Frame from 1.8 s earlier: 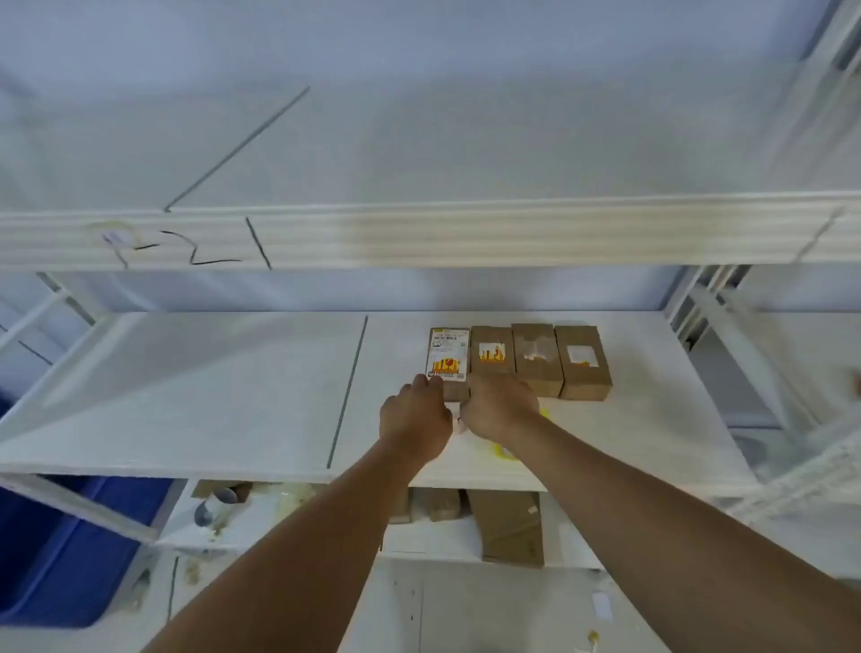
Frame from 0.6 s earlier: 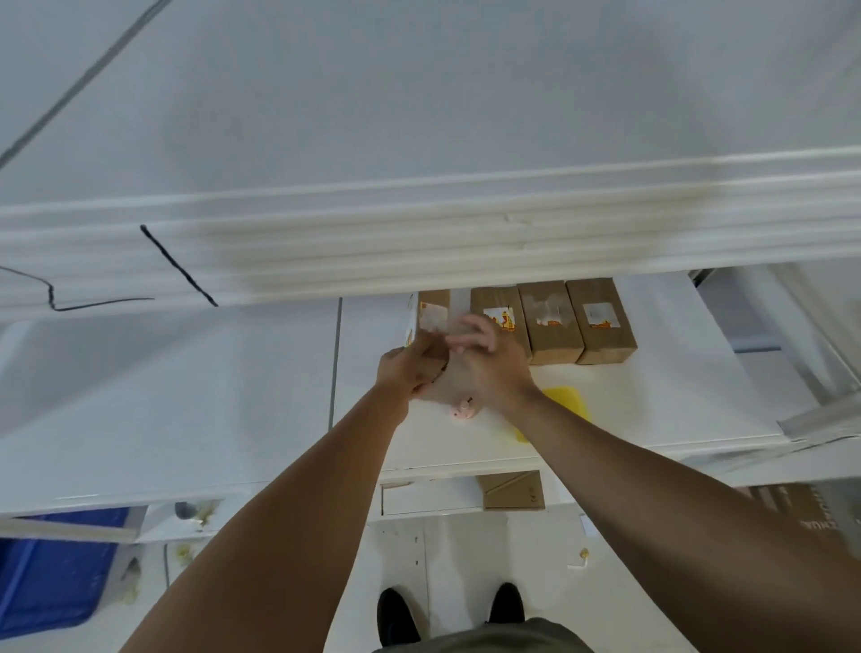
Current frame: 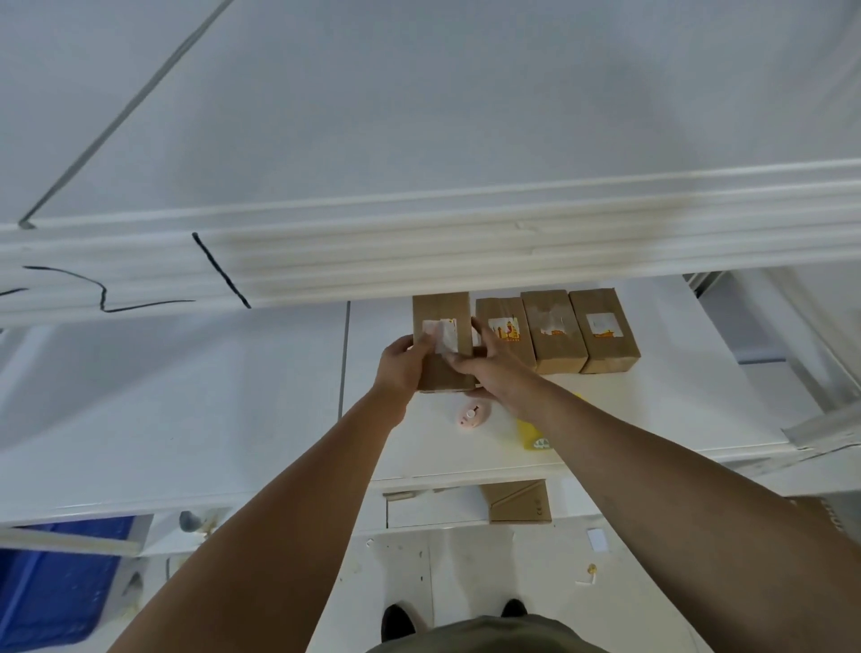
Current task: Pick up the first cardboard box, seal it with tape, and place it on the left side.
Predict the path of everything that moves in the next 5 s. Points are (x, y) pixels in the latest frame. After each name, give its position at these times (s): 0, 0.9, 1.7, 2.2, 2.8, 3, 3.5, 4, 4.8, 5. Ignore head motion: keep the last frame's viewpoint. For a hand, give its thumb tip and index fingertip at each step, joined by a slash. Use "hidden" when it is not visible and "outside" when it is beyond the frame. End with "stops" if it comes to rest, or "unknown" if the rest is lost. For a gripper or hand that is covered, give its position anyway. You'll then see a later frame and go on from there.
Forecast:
small cardboard box with shipping label: (444, 341) (423, 370) (404, 406) stops
yellow tape roll: (541, 428) (541, 428) (541, 428) (541, 428) (541, 428) (547, 427) (549, 425) (554, 435) (522, 405) (473, 400)
left hand: (430, 329)/(437, 343) (412, 366)/(413, 365) (380, 402)/(391, 419) (386, 400)/(374, 401) (488, 414)/(497, 388) (518, 431)/(528, 392) (513, 437)/(517, 415) (513, 438)/(514, 434) (471, 422)/(464, 414) (413, 409)/(409, 400)
right hand: (442, 354)/(464, 319) (425, 352)/(436, 354) (399, 406)/(417, 407) (405, 407)/(413, 406) (516, 392)/(523, 387) (529, 400)/(544, 405) (537, 409)/(562, 420) (547, 423)/(562, 424) (525, 373)/(535, 394) (483, 364)/(496, 393)

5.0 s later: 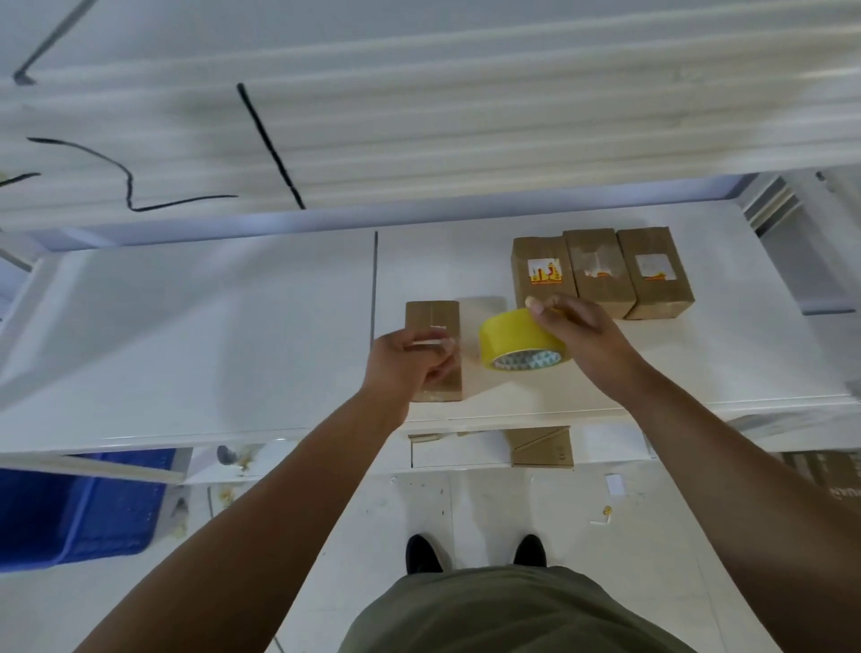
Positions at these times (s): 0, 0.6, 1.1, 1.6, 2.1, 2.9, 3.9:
small cardboard box with shipping label: (433, 350) (433, 350) (433, 350) (433, 350) (437, 345) (381, 331) (351, 326)
yellow tape roll: (522, 341) (534, 351) (528, 351) (519, 355) (517, 356) (480, 322) (480, 299)
left hand: (451, 351)/(446, 341) (395, 329)/(391, 326) (397, 330)/(389, 330) (388, 339)/(390, 329) (482, 361)/(408, 327) (411, 345)/(372, 329) (382, 332)/(307, 315)
right hand: (533, 302)/(544, 334) (485, 317)/(513, 315) (476, 318)/(523, 335) (474, 322)/(513, 331) (475, 323)/(508, 326) (467, 283)/(485, 311) (457, 266)/(476, 266)

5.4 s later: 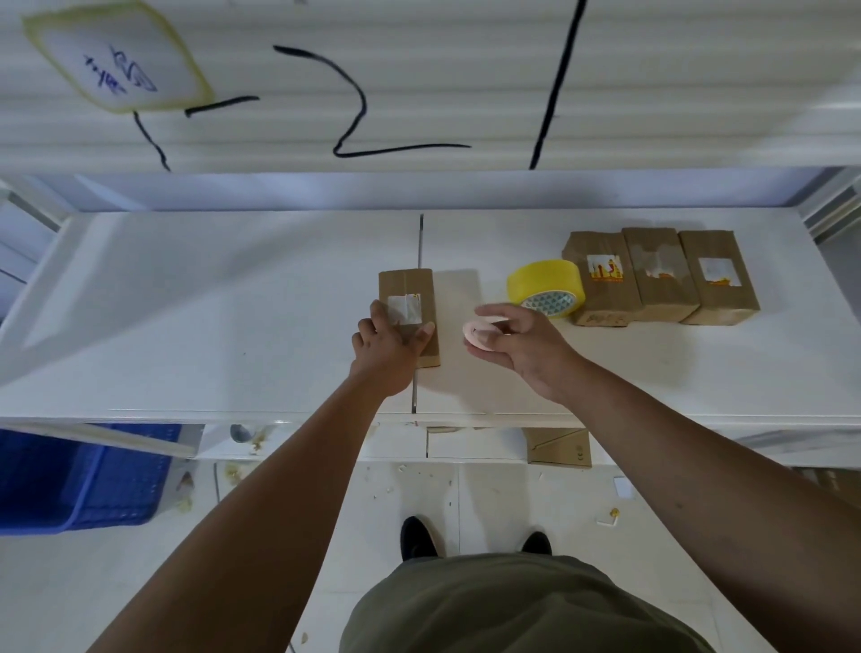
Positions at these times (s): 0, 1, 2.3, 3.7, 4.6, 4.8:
small cardboard box with shipping label: (409, 316) (410, 317) (390, 305) (390, 329) (408, 329) (409, 333)
yellow tape roll: (545, 289) (545, 289) (545, 289) (545, 289) (545, 289) (518, 296)
small pink cutter: (482, 334) (456, 318) hidden hidden (451, 354) (451, 354)
left hand: (428, 324)/(373, 302) (430, 324)/(375, 302) (430, 334)/(351, 289) (360, 309)/(379, 312) (406, 294)/(407, 269) (457, 289)/(473, 271)
right hand: (476, 339)/(473, 320) (447, 320)/(455, 326) (420, 289)/(430, 314) (394, 309)/(424, 340) (471, 287)/(464, 276) (500, 261)/(504, 246)

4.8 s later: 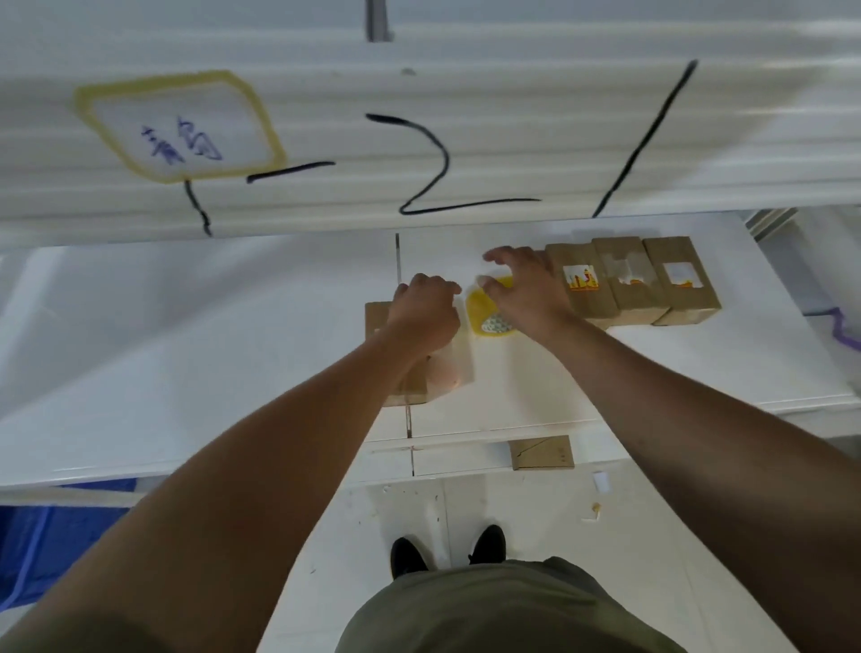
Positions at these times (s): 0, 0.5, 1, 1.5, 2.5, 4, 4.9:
small cardboard box with shipping label: (396, 354) (396, 354) (396, 354) (396, 354) (396, 354) (397, 311) (393, 305)
yellow tape roll: (498, 308) (505, 313) (521, 308) (480, 319) (501, 351) (473, 326) (471, 331)
left hand: (442, 308)/(456, 288) (476, 334)/(463, 325) (478, 319)/(481, 310) (410, 328)/(413, 322) (352, 337)/(353, 336) (412, 331)/(355, 309) (373, 310)/(393, 302)
right hand: (484, 279)/(486, 263) (507, 296)/(513, 297) (520, 300)/(523, 295) (481, 297)/(487, 305) (440, 330)/(477, 330) (444, 279)/(479, 314) (443, 284)/(484, 318)

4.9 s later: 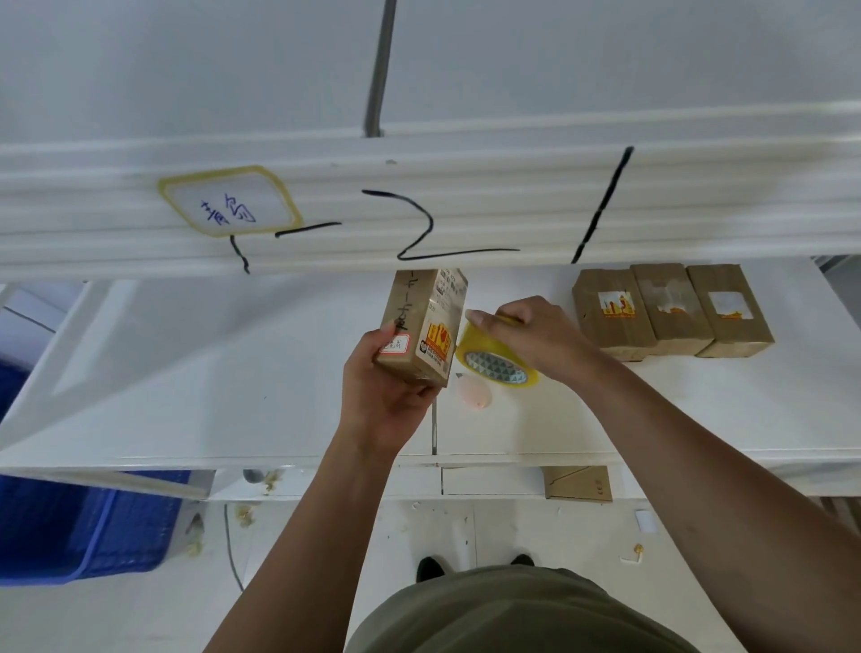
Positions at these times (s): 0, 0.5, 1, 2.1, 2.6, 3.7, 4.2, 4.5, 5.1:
small cardboard box with shipping label: (422, 326) (417, 329) (431, 329) (412, 344) (438, 333) (435, 354) (412, 355) (410, 347) (419, 355)
yellow tape roll: (496, 354) (487, 349) (496, 341) (526, 368) (509, 369) (521, 363) (502, 372) (543, 338) (523, 334)
left hand: (402, 330)/(423, 322) (388, 323)/(418, 312) (393, 301)/(433, 324) (396, 335)/(411, 329) (404, 321)/(443, 322) (416, 351)/(437, 348) (386, 352)/(412, 351) (387, 343)/(402, 348) (393, 346)/(393, 352)
right hand: (470, 308)/(510, 342) (451, 305)/(500, 340) (457, 310)/(508, 340) (502, 331)/(519, 360) (490, 325)/(508, 358) (502, 339)/(540, 368) (509, 331)/(514, 355) (507, 310)/(547, 327) (491, 335)/(503, 317)

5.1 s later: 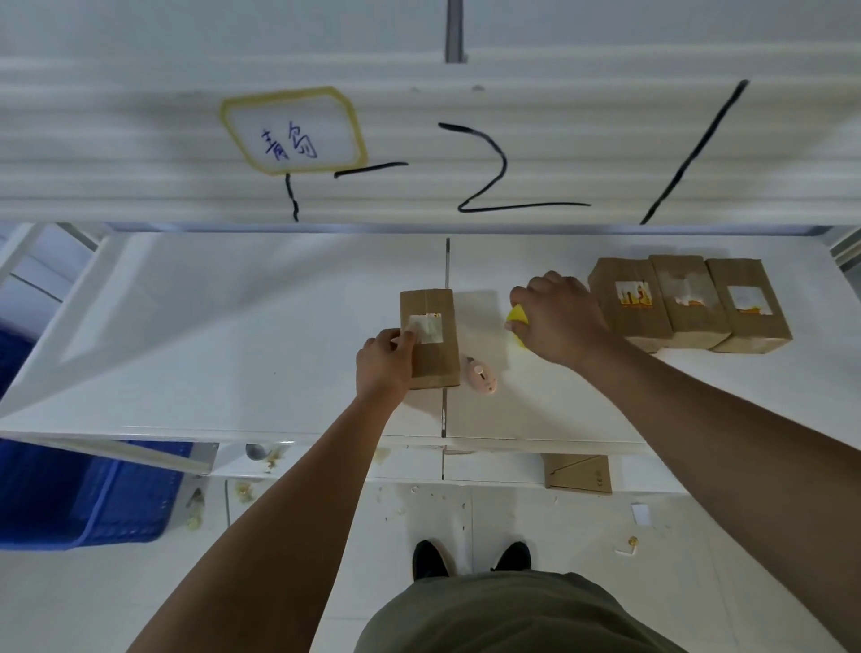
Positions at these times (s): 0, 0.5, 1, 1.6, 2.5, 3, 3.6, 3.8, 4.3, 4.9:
small cardboard box with shipping label: (430, 338) (427, 339) (427, 340) (428, 342) (439, 336) (450, 321) (433, 355) (438, 365) (476, 377) (489, 395)
small pink cutter: (482, 377) (473, 371) (473, 345) (467, 344) (482, 367) (491, 382) hidden hidden hidden hidden
left hand: (406, 327)/(404, 333) (414, 328)/(399, 329) (413, 330)/(401, 330) (412, 331)/(395, 328) (421, 328)/(414, 310) (429, 318)/(408, 293) (432, 340)/(402, 330) (436, 349)/(419, 325) (484, 368)/(424, 334) (455, 396)/(458, 373)
right hand: (507, 319)/(519, 302) (477, 359)/(488, 363) (466, 343)/(478, 347) (471, 349)/(468, 347) (471, 317)/(479, 338) (486, 291)/(486, 329) (445, 346)/(478, 373) (450, 342)/(465, 379) (494, 358)/(510, 395) (504, 418)/(522, 360)

